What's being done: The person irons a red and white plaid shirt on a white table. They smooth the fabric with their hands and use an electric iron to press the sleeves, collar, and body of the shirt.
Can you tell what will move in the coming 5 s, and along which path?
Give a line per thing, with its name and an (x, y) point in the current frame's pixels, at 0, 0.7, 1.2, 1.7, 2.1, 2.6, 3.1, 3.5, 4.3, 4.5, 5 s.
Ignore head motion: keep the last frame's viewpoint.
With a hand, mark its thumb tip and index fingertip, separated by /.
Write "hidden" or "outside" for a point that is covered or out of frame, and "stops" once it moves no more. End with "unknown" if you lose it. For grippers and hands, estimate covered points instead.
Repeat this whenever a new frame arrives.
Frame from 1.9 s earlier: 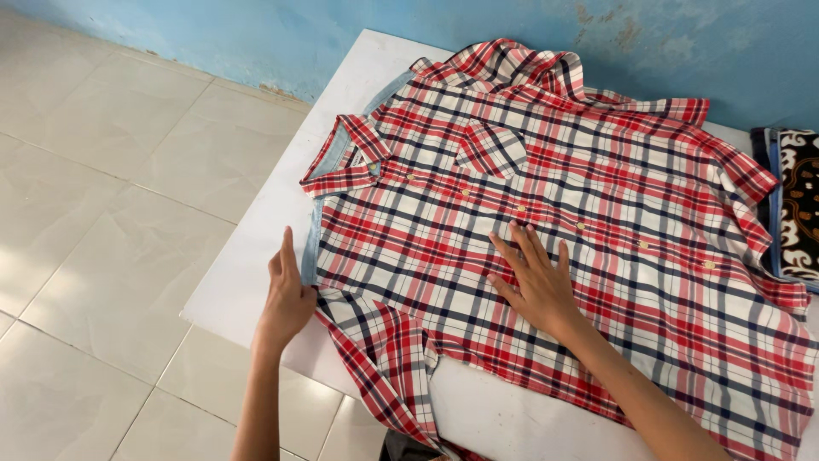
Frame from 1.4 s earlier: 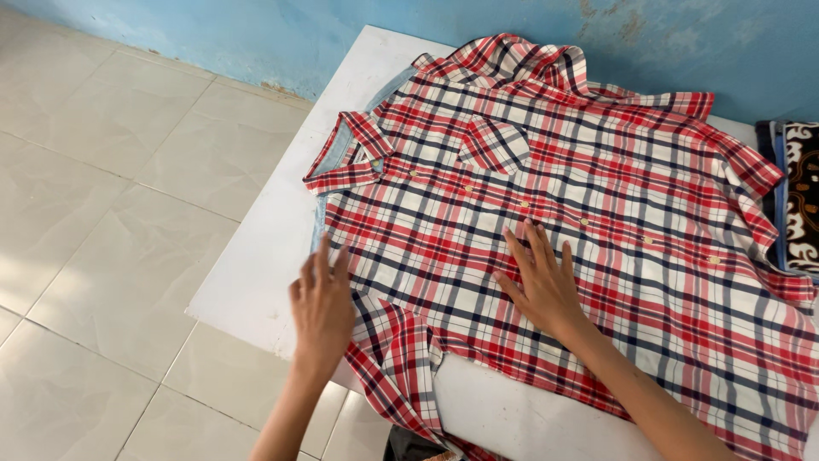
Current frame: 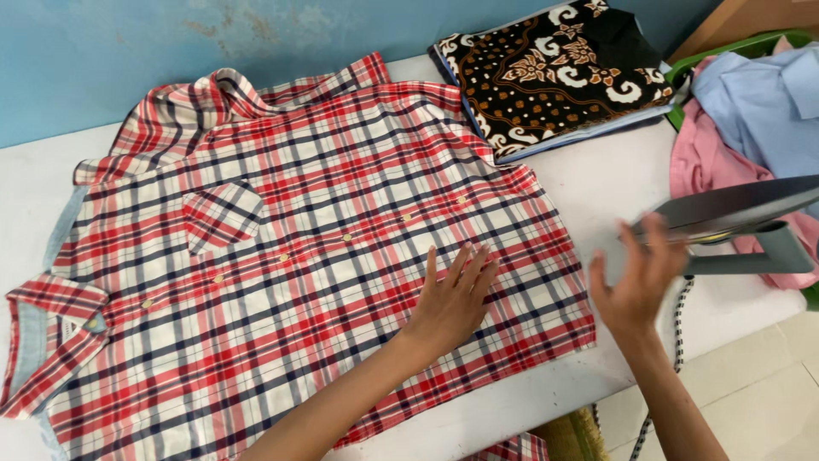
red and white plaid shirt: (307, 262) (307, 262) (307, 262) (301, 258) (289, 266) (286, 269) (277, 273) (265, 283) (257, 289) (255, 291) (204, 313)
gray electric iron: (736, 228) (700, 185) (334, 213) (178, 342) (163, 347) (185, 340) (173, 379) (178, 386) (219, 397) (241, 378) (249, 378)
left hand: (487, 310)/(491, 264) (494, 270)/(503, 234) (73, 342)/(51, 319) (85, 378)/outside (72, 381)/outside (74, 378)/outside (70, 379)/outside (67, 379)/outside (72, 375)/outside (68, 376)/outside (36, 406)/outside
right hand: (602, 256)/(625, 231) (733, 212)/(769, 206) (325, 193)/(339, 163) (162, 340)/(164, 296) (140, 345)/(157, 302) (161, 339)/(175, 299) (161, 390)/(171, 349) (171, 393)/(171, 364) (214, 402)/(213, 359) (241, 379)/(243, 337) (245, 388)/(241, 342)

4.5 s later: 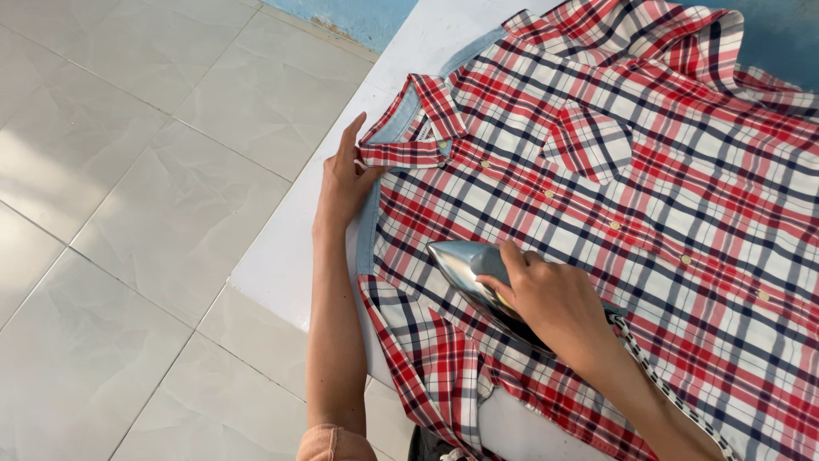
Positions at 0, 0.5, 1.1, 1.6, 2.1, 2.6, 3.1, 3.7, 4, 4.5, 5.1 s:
red and white plaid shirt: (636, 259) (640, 258) (662, 252) stops
gray electric iron: (496, 289) (511, 300) (532, 249) (559, 257) (534, 302) (554, 355) (596, 371) (593, 279) (591, 273) (609, 326) (591, 371)
left hand: (386, 171)/(363, 116) (371, 179)/(387, 122) (438, 181)/(451, 165) (434, 179)/(448, 164) (433, 179)/(449, 164) (430, 180)/(447, 165) (434, 185)/(450, 171) (501, 203)/(518, 190) stops
right hand: (489, 287)/(511, 256) (494, 300)/(514, 262) (521, 226)/(553, 206) (549, 232)/(585, 208) (517, 300)/(533, 261) (531, 382)/(548, 341) (575, 380)/(594, 338) (577, 254)/(610, 245) (578, 252)/(613, 236) (593, 325)/(617, 288) (563, 378)/(587, 334)

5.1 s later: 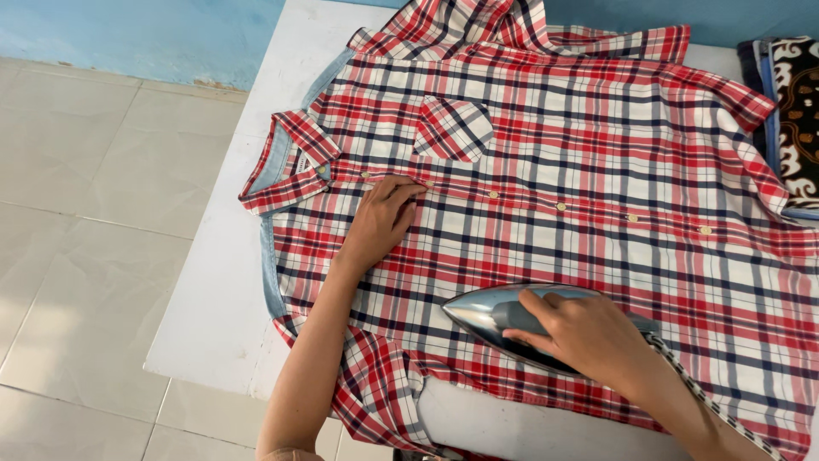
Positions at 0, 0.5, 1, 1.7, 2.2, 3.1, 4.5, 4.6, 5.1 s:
gray electric iron: (530, 325) (562, 347) (543, 313) (540, 259) (578, 259) (588, 285) (618, 355) (629, 353) (618, 308)
left hand: (413, 205)/(421, 189) (414, 205)/(423, 188) (425, 205)/(434, 203) (440, 218)/(449, 193) (449, 225)/(461, 205) (457, 226)/(474, 204) (461, 229)/(476, 207) (459, 229)/(476, 208) (504, 243)/(517, 217)
right hand: (509, 340)/(518, 294) (547, 361)/(561, 317) (525, 317)/(545, 282) (524, 245)/(548, 211) (566, 240)/(597, 225) (566, 281)/(575, 244) (601, 358)/(619, 318) (622, 356)/(648, 321) (605, 303)/(630, 273)

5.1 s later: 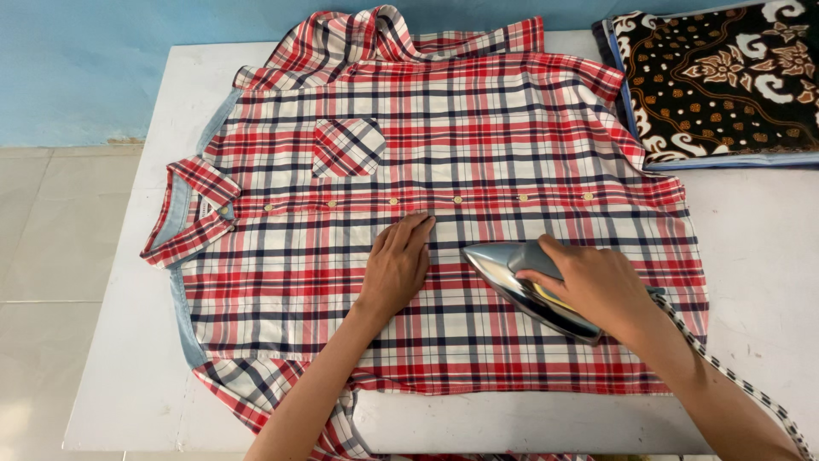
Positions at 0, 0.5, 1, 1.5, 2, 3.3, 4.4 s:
gray electric iron: (537, 284) (521, 257) (537, 248) (560, 258) (576, 279) (603, 328) (601, 291)
left hand: (425, 246)/(431, 219) (423, 247)/(426, 219) (423, 246)/(427, 218) (422, 246)/(427, 217) (423, 245)/(427, 217) (466, 253)/(484, 243) (483, 238)/(489, 208)
right hand: (524, 282)/(543, 249) (506, 248)/(527, 210) (520, 236)/(540, 203) (545, 252)/(567, 220) (562, 277)/(578, 246) (578, 345)/(583, 303) (578, 284)/(602, 251)

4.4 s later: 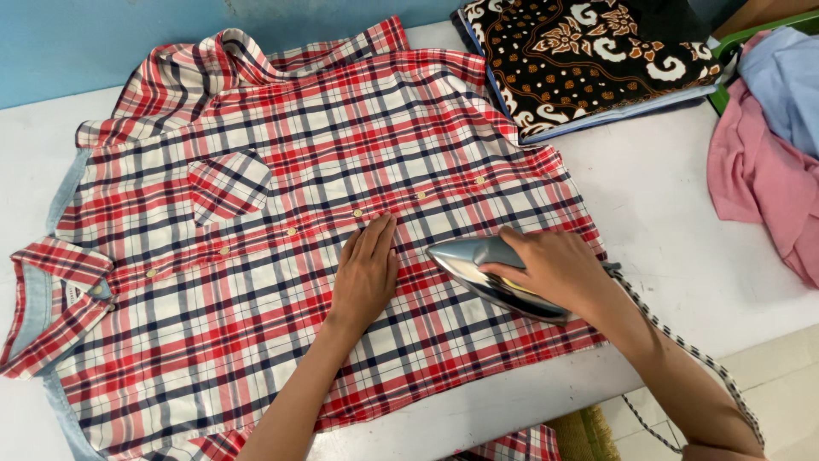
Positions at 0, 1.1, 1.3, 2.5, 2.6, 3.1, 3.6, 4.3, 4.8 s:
red and white plaid shirt: (322, 238) (322, 238) (322, 238) (322, 238) (322, 238) (322, 238) (318, 211) (292, 198) (289, 187)
gray electric iron: (507, 275) (595, 243) (602, 242) (727, 220) (733, 228) (638, 303) stops
left hand: (392, 251)/(391, 220) (394, 248)/(390, 217) (394, 249)/(390, 217) (536, 254)/(558, 230) (521, 261)/(541, 238) (289, 319)/(281, 280) (271, 288)/(265, 254) (283, 357)/(313, 352) (276, 315)/(269, 313)
right hand: (488, 273)/(503, 236) (579, 203)/(624, 209) (587, 202)/(633, 208) (781, 242)/(762, 237) (779, 255)/(758, 242) (486, 273)/(485, 227) (420, 221)/(411, 182) (398, 273)/(384, 251) (299, 356)/(291, 339)

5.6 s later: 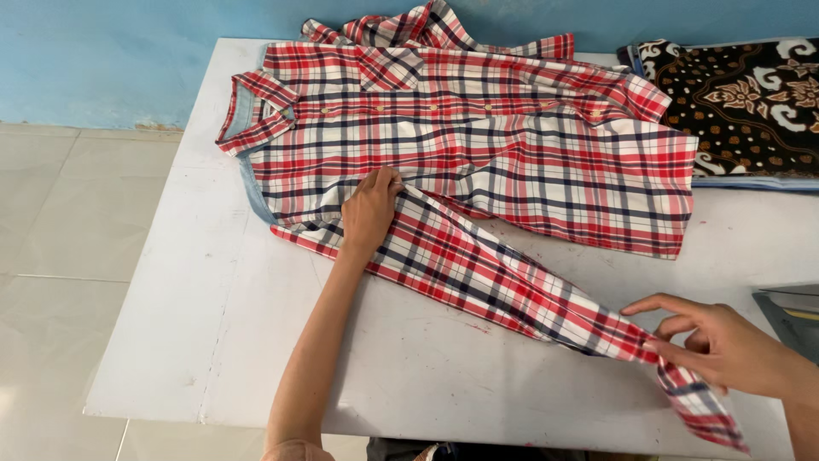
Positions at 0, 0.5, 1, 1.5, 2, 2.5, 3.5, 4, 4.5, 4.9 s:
gray electric iron: (791, 314) (791, 314) (791, 314) (791, 314) (791, 314) (791, 314) (489, 240) (405, 260) (418, 270) (438, 267)
left hand: (400, 184)/(392, 182) (454, 312)/(457, 282) (416, 333)/(439, 338) (493, 306)/(500, 266) (408, 266)/(400, 226) (641, 304)/(668, 267) (338, 195)/(342, 179) (341, 214)/(334, 203) (338, 208)/(330, 209) (336, 206)/(330, 208)
right hand: (645, 345)/(630, 313) (629, 347)/(650, 290) (679, 345)/(664, 305) (598, 356)/(595, 294) (573, 367)/(572, 310) outside (491, 239)/(507, 207) (391, 261)/(409, 233) (410, 271)/(428, 240) (432, 259)/(456, 232)

